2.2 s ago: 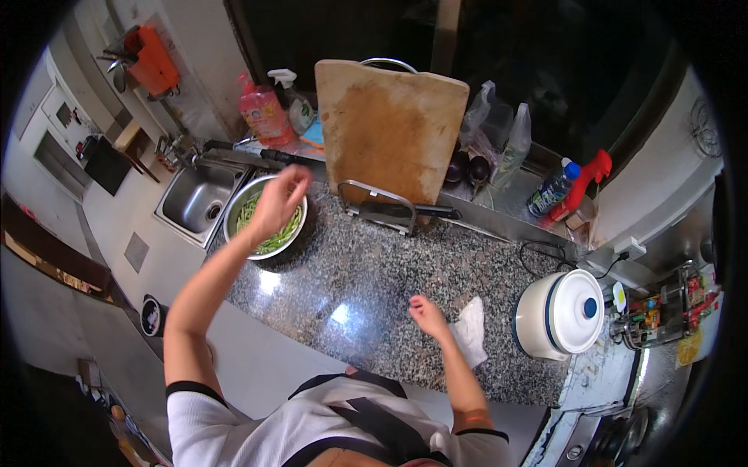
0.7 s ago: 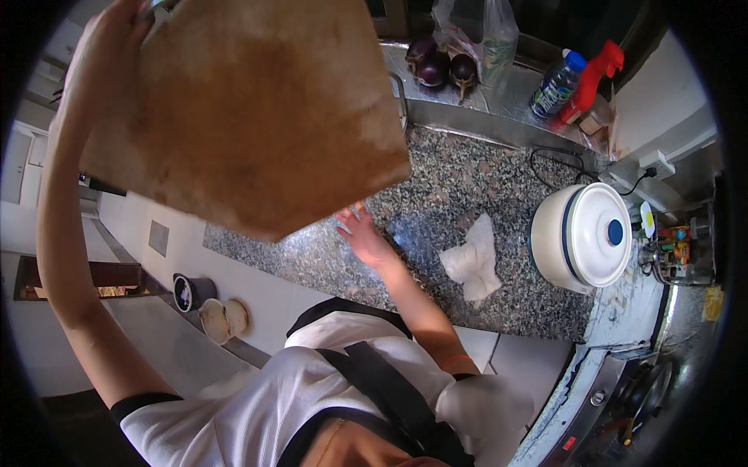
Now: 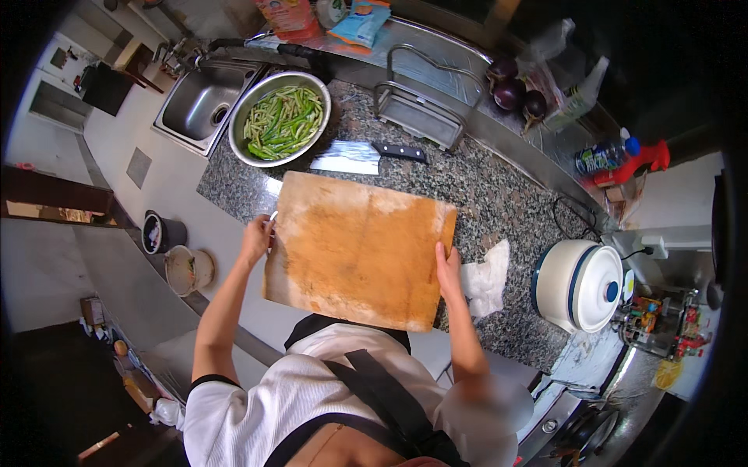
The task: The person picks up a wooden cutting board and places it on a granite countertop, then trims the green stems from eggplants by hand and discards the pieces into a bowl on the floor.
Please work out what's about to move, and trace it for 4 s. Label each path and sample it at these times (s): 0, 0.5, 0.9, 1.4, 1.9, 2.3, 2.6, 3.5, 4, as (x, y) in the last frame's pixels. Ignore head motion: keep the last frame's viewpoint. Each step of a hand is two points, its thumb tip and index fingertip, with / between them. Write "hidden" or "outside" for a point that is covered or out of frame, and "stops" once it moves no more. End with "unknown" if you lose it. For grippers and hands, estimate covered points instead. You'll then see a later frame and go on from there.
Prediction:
wooden cutting board: (358, 250) (375, 250) (374, 250) (376, 253) (382, 243) (385, 238) stops
cleaver with black handle: (365, 155) (365, 155) (365, 155) (361, 188) (386, 209) stops
purple eggplant: (534, 105) (534, 105) (534, 105) (534, 105) (534, 105) (530, 106) (532, 118) (335, 261) (338, 259)
purple eggplant: (508, 93) (508, 93) (508, 93) (508, 93) (508, 93) (508, 93) (508, 93) (501, 120) (461, 189)
left hand: (272, 223)/(273, 224) (293, 225)/(291, 225) (299, 225)/(296, 226) (294, 237)/(292, 234) (302, 270)/(291, 273) (289, 264)/(275, 259) (301, 249)/(289, 241) (349, 262)/(330, 250) (349, 266)/(326, 244)
right hand: (438, 244)/(443, 246) (440, 251)/(465, 251) (412, 192)/(417, 171) (404, 211)/(411, 197) (498, 142)/(516, 127) (518, 119)/(546, 109) (530, 137)/(542, 130) (494, 133)/(516, 115) (497, 100)/(512, 79)

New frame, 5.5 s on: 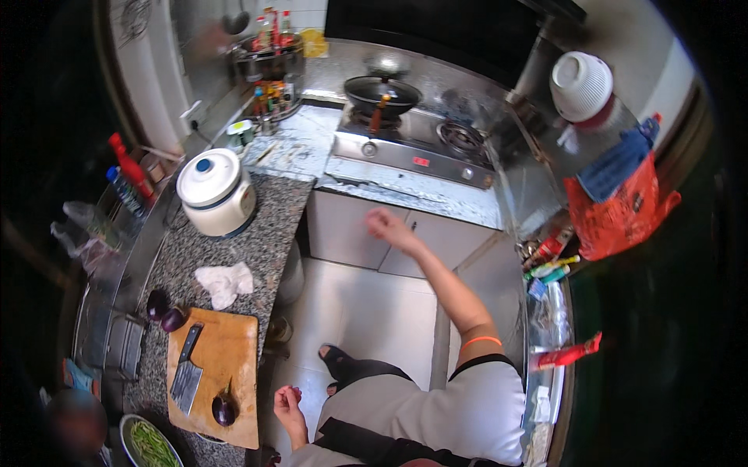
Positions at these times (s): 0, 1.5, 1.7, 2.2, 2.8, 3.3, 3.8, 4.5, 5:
white plastic colander: (581, 85) (574, 66) (577, 69) (587, 85) (582, 83) (429, 176) (344, 436) (218, 370) (215, 307)
pink plastic basin: (596, 118) (564, 97) (567, 102) hidden hidden hidden (311, 466) outside (252, 449)
left hand: (288, 390)/(291, 389) (374, 293)/(376, 295) (374, 293)/(377, 295) (385, 283)/(387, 286) (399, 284)/(399, 284) (381, 283)/(388, 264) (310, 419)/(305, 400) (285, 434)/(265, 432) (294, 414)/(283, 403)
right hand: (369, 223)/(367, 218) (600, 76)/(594, 69) (609, 84)/(603, 75) (617, 96)/(609, 89) (613, 80)/(611, 80) (450, 144)/(452, 145) (355, 379)/(347, 376) (265, 343)/(239, 332) (267, 282)/(242, 279)

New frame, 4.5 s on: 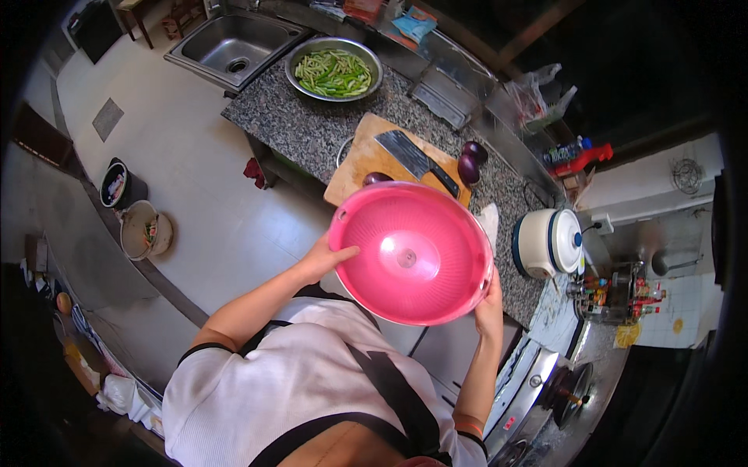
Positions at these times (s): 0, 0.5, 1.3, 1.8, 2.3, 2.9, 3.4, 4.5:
purple eggplant: (378, 179) (378, 179) (378, 179) (378, 179) (378, 179) (378, 179) (378, 179) (388, 194)
white plastic colander: (486, 239) (520, 252) (516, 196) (506, 188) (510, 181) stops
pink plastic basin: (409, 252) (440, 274) (282, 146) (305, 134) (293, 125) (267, 107) (279, 94) (288, 82)
steel bowl of green beans: (333, 71) (333, 71) (333, 71) (333, 71) (333, 71) (345, 73) (371, 79) (378, 76)
left hand: (357, 251)/(357, 226) (374, 270)/(382, 259) (252, 195)/(254, 190) (257, 175)/(258, 171) (239, 161)/(240, 146) (219, 143)/(223, 123) (232, 102)/(238, 101) (375, 207)/(391, 182)
right hand: (470, 280)/(481, 256) (521, 301)/(529, 280) (529, 238)/(534, 237) (513, 234)/(509, 232) (369, 116)/(363, 119) (345, 115)/(345, 112) (360, 112)/(359, 110) (383, 205)/(382, 210)

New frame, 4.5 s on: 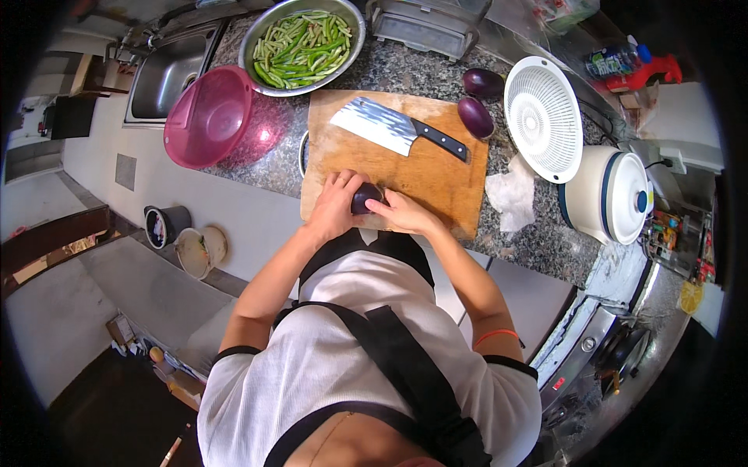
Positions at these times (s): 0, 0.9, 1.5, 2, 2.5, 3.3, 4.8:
purple eggplant: (365, 198) (348, 183) (348, 199) (357, 186) (358, 174) (348, 185) (328, 173)
green eggplant stem: hidden (368, 186) (368, 207) (378, 187) (379, 172) (372, 194) (368, 196)
left hand: (359, 213)/(367, 178) (349, 202)/(354, 168) (349, 228)/(364, 188) (365, 212)/(364, 173) (367, 200)/(362, 165) (354, 211)/(356, 171) (332, 199)/(338, 150)
right hand: (369, 205)/(378, 198) (370, 188)/(371, 188) (377, 204)/(376, 217) (375, 204)/(376, 167) (385, 183)/(378, 158) (381, 185)/(373, 181) (374, 189)/(357, 188)

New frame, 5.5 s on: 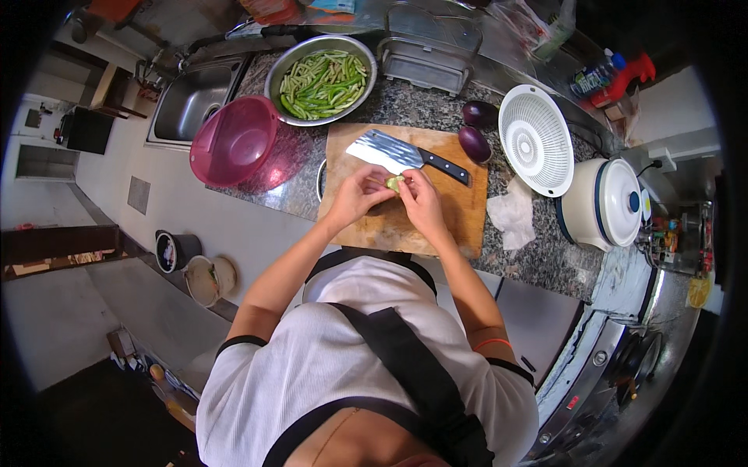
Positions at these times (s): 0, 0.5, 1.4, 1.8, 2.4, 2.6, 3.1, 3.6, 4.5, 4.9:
green eggplant stem: (394, 183) (385, 185) (388, 168) (381, 177) (380, 182) (383, 182) (377, 185) (384, 200) (364, 164) (372, 176)
left hand: (391, 196)/(386, 177) (387, 192)/(381, 186) (375, 165)/(381, 162) (387, 184)/(383, 181) (385, 191)/(380, 187) (386, 191)/(382, 187) (385, 192)/(382, 190) (381, 186)/(386, 185) (345, 158)/(355, 155) (365, 171)/(369, 166)
right hand: (401, 184)/(402, 177) (390, 186)/(389, 183) (408, 170)/(406, 164) (388, 178)/(386, 167) (386, 180)/(385, 180) (389, 179)/(388, 176) (390, 187)/(390, 181) (393, 188)/(395, 183) (405, 175)/(403, 173) (395, 169)/(395, 169)

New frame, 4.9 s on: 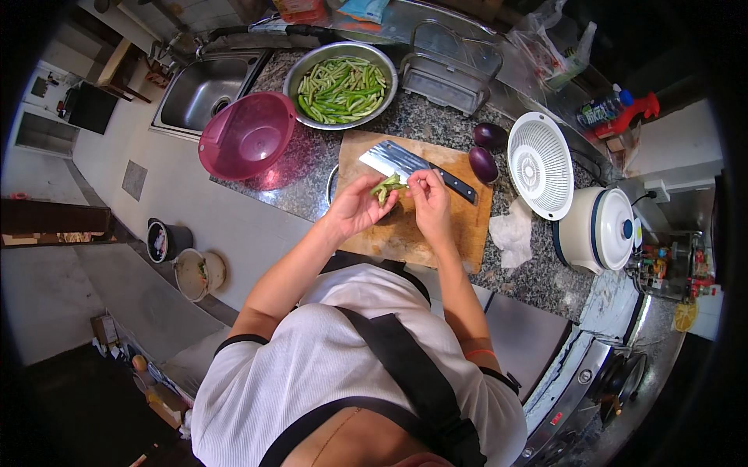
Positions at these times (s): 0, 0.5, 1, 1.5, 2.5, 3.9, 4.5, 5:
green eggplant stem: (388, 186) (397, 190) (397, 183) (397, 183) (389, 197) (382, 190) (383, 203) (381, 207)
left hand: (382, 179)/(386, 175) (397, 193)/(389, 187) (393, 185)/(396, 180) (395, 184)/(388, 180) (391, 188)/(385, 189) (388, 201)/(385, 190) (387, 202)/(374, 193) (386, 202)/(372, 188)
right hand: (411, 181)/(410, 181) (411, 185)/(409, 182) (410, 183)/(407, 178) (415, 182)/(415, 180) (403, 196)/(402, 192) (395, 204)/(398, 199) (395, 208)/(400, 204) (394, 211)/(397, 206)

